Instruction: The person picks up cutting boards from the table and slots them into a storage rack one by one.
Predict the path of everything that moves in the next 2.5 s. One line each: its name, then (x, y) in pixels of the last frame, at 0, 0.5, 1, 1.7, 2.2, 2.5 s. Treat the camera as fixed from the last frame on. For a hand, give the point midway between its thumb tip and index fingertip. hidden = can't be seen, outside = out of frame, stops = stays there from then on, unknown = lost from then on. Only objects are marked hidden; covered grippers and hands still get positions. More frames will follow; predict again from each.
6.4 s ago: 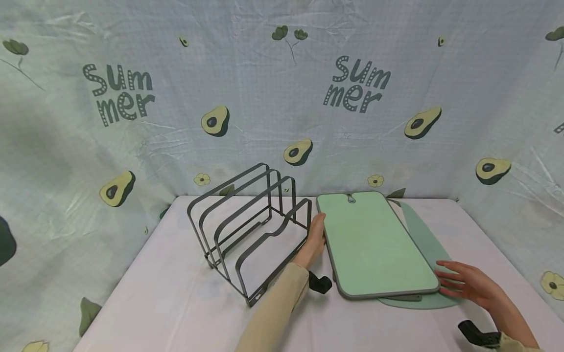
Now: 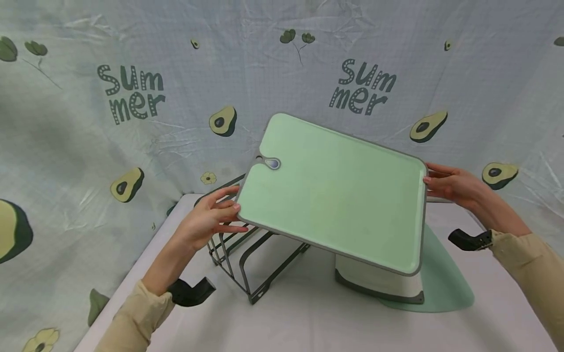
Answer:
light green cutting board with gray rim: (337, 192) (325, 180) (317, 166) (296, 128) (260, 124) (241, 126)
left hand: (238, 197) (228, 204) (221, 198) (213, 181) (179, 183) (170, 188)
right hand: (420, 172) (406, 153) (402, 139) (378, 94) (362, 79) (347, 73)

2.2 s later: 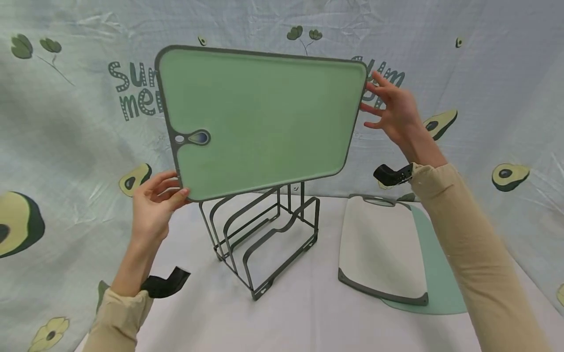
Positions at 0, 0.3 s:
light green cutting board with gray rim: (264, 123) (246, 124)
right hand: (369, 78) (354, 72)

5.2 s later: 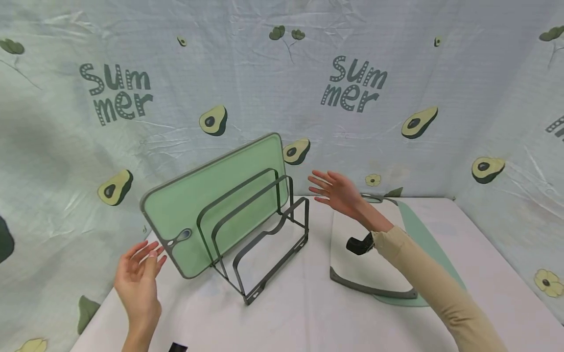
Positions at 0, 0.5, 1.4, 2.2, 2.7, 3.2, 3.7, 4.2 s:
left hand: (148, 250) (186, 235) (329, 242) (324, 240) (323, 247) (326, 253) (327, 260) (325, 266)
right hand: (315, 172) (349, 207) (426, 240) (425, 239) (415, 232) (409, 230) (406, 233) (405, 235)

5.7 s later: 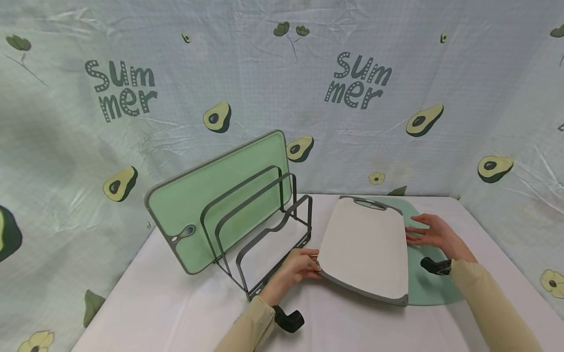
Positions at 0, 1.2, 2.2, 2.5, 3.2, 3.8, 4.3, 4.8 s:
white cutting board with gray ends: (366, 246) (371, 242) (365, 212) (356, 202) (329, 186) (301, 176) (275, 169) (238, 156)
left hand: (316, 262) (317, 248) (305, 207) (294, 197) (259, 178) (225, 164) (188, 151) (134, 136)
right hand: (407, 217) (422, 213) (424, 191) (417, 184) (394, 169) (374, 161) (358, 151) (329, 142)

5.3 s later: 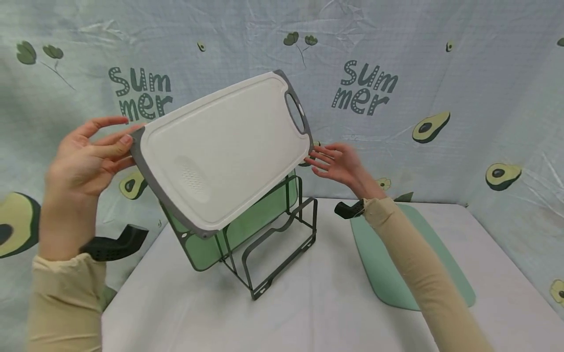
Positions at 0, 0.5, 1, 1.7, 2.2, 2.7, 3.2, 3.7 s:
white cutting board with gray ends: (228, 151) (223, 156) (226, 160) (237, 175) (237, 189) (239, 201) (243, 211) (244, 216)
left hand: (125, 126) (122, 126) (133, 133) (155, 159) (159, 174) (166, 187) (170, 201) (172, 210)
right hand: (316, 147) (308, 153) (307, 156) (312, 164) (308, 178) (308, 187) (308, 196) (307, 200)

